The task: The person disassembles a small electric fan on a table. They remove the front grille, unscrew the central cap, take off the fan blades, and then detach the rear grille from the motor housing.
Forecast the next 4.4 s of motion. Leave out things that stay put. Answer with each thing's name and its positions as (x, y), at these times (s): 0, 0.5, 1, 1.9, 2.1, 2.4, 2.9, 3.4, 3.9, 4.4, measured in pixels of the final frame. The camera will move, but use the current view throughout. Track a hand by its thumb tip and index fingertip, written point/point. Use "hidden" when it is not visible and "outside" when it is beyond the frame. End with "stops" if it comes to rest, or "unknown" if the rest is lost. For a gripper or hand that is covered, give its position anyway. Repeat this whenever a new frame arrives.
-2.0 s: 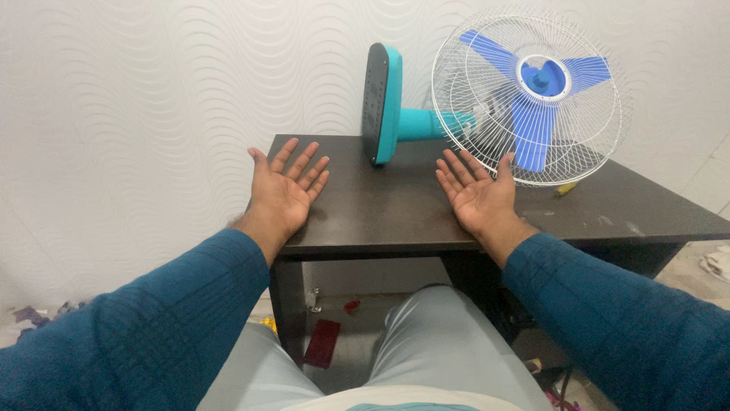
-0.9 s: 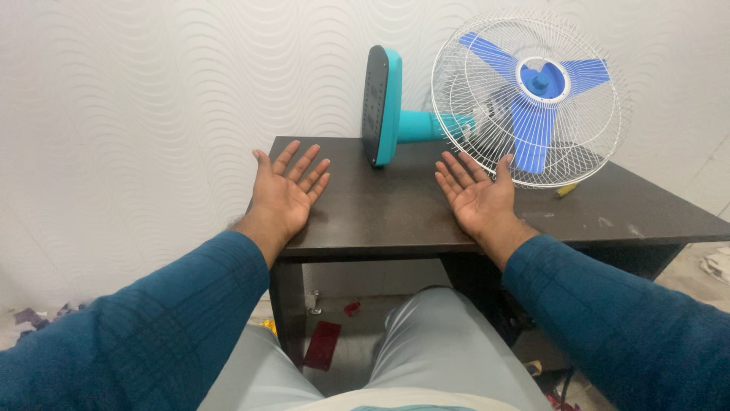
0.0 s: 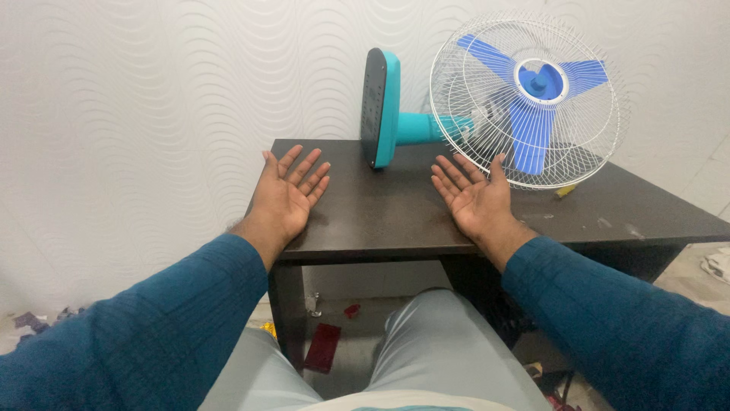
left hand: (264, 156)/(301, 150) (264, 154)/(302, 148) (265, 154)/(303, 148) (281, 151)/(305, 148) (280, 153)/(304, 150) (336, 168)/(346, 173) (364, 159)/(366, 162) (385, 142)/(350, 110) (388, 139)/(351, 113) (382, 149)/(349, 109)
right hand: (505, 158)/(456, 159) (504, 156)/(455, 158) (504, 156)/(455, 157) (494, 157)/(450, 153) (487, 153)/(443, 154) (460, 155)/(437, 162) (458, 154)/(436, 158) (459, 150)/(437, 155) (543, 142)/(552, 131) (603, 116)/(620, 134)

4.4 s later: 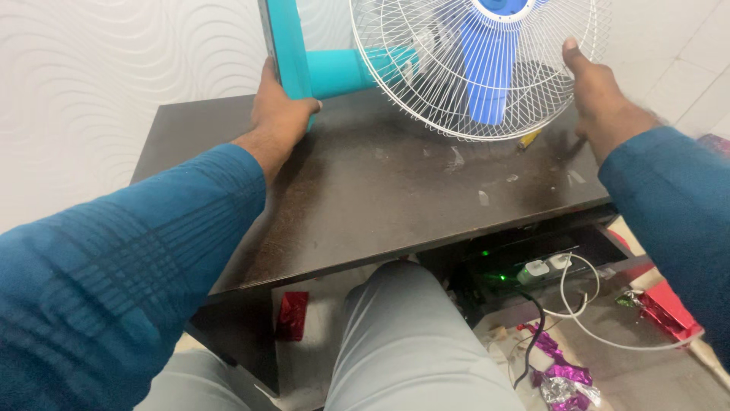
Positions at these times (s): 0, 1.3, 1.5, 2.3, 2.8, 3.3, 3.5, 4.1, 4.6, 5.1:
teal table fan with blue blades: (439, 43) (379, 60) (365, 64) (339, 68) (339, 67) (344, 70) (342, 69) (339, 69) (326, 71) (330, 74)
white wire front grille: (494, 17) (438, 3) (426, 10) (400, 18) (397, 20) (407, 20) (404, 21) (400, 22) (389, 22) (394, 26)
left hand: (316, 106)/(266, 54) (240, 112)/(213, 85) (213, 112)/(191, 94) (192, 108)/(159, 100) (306, 121)/(243, 56) (308, 126)/(263, 88) (306, 125)/(262, 87) (305, 123)/(256, 86) (284, 108)/(244, 87) (288, 109)/(252, 90)
right hand: (571, 46)/(586, 67) (517, 47)/(557, 62) (505, 53)/(521, 75) (474, 80)/(488, 99) (478, 89)/(494, 98) (485, 100)/(506, 92) (483, 102)/(504, 95) (474, 106)/(498, 101) stops

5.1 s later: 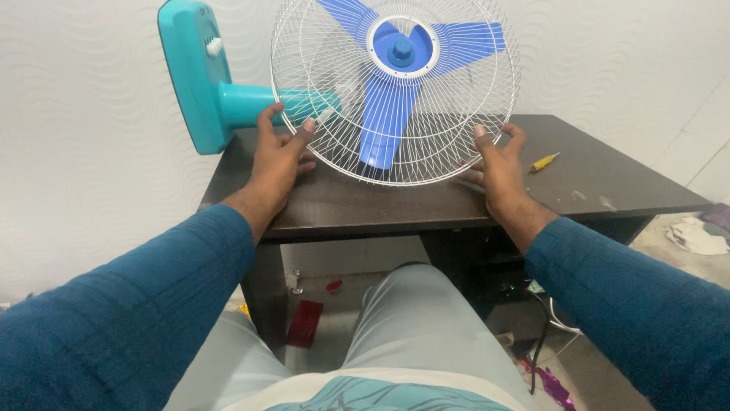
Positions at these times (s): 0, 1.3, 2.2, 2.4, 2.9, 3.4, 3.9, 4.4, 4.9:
left hand: (311, 123)/(282, 106) (324, 134)/(289, 107) (330, 137)/(288, 100) stops
right hand: (480, 131)/(501, 124) (490, 127)/(509, 125) (488, 124)/(508, 124) (489, 125)/(510, 125) (488, 125)/(512, 124) (487, 128)/(513, 125) (487, 122)/(511, 129) (483, 122)/(510, 122) (489, 115)/(493, 129)

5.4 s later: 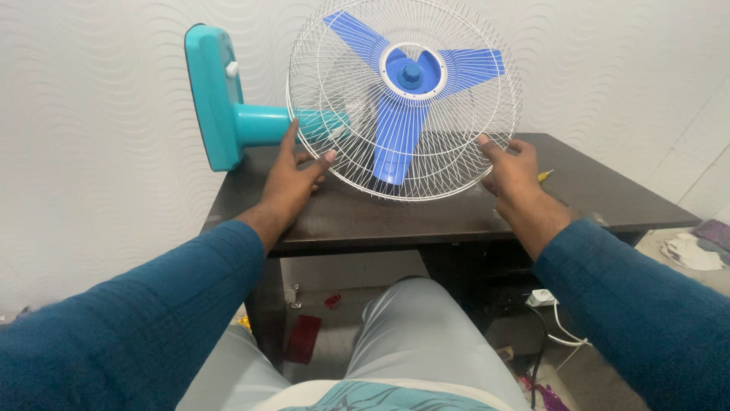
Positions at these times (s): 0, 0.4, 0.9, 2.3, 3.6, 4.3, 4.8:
white wire front grille: (412, 76) (410, 76) (413, 77) (406, 73) (407, 72) (435, 29) (560, 32)
left hand: (335, 154)/(291, 121) (333, 152)/(291, 120) (333, 151)/(291, 119) (331, 151)/(284, 116) (313, 141)/(287, 120) (317, 146)/(285, 121) (321, 163)/(282, 119)
right hand: (481, 141)/(509, 142) (476, 142)/(505, 141) (480, 145)/(506, 145) (483, 143)/(504, 143) (508, 129)/(489, 134) (558, 72)/(536, 64) (690, 34)/(676, 30)

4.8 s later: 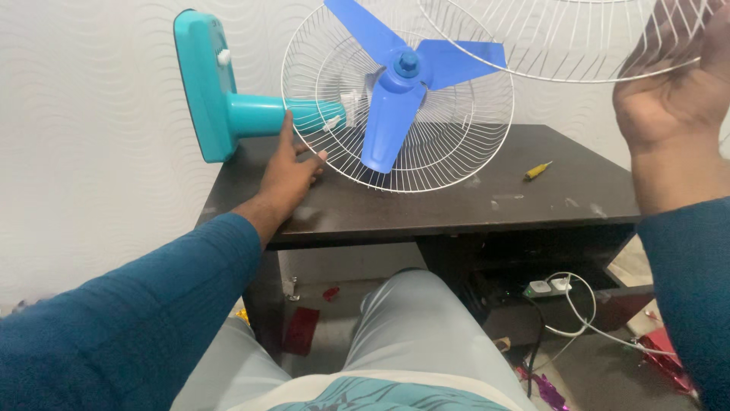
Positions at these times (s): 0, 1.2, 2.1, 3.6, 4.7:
white wire front grille: (570, 23) (624, 152) (580, 156) (548, 149) (548, 149)
yellow screwdriver: (537, 170) (537, 170) (537, 170) (512, 181) (548, 162)
right hand: (706, 25)/(691, 21) (649, 186)/(648, 175) (598, 205)/(592, 179) (516, 195)/(519, 188) (535, 162)/(558, 156)

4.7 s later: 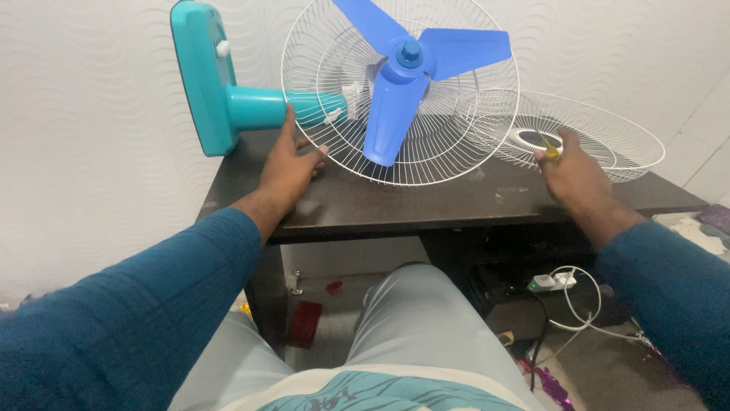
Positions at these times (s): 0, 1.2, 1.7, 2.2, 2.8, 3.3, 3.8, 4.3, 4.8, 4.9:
yellow screwdriver: (551, 150) (518, 173) (514, 184) (502, 180) (502, 181) (502, 183) (502, 183) hidden hidden hidden
left hand: (324, 151)/(284, 104) (326, 151)/(286, 105) (326, 150)/(286, 106) (326, 151)/(286, 106) (326, 150)/(285, 103) (324, 149)/(285, 103) (319, 152)/(285, 100) (324, 154)/(286, 107) (317, 143)/(269, 107) (320, 141)/(275, 103)
right hand: (537, 151)/(559, 146) (508, 185)/(526, 192) (511, 185)/(529, 182) (507, 186)/(525, 174) (440, 130)/(454, 100) (347, 202)/(345, 179) (295, 150)/(296, 125) (390, 78)/(394, 50) (404, 85)/(410, 37) (402, 88)/(410, 35)

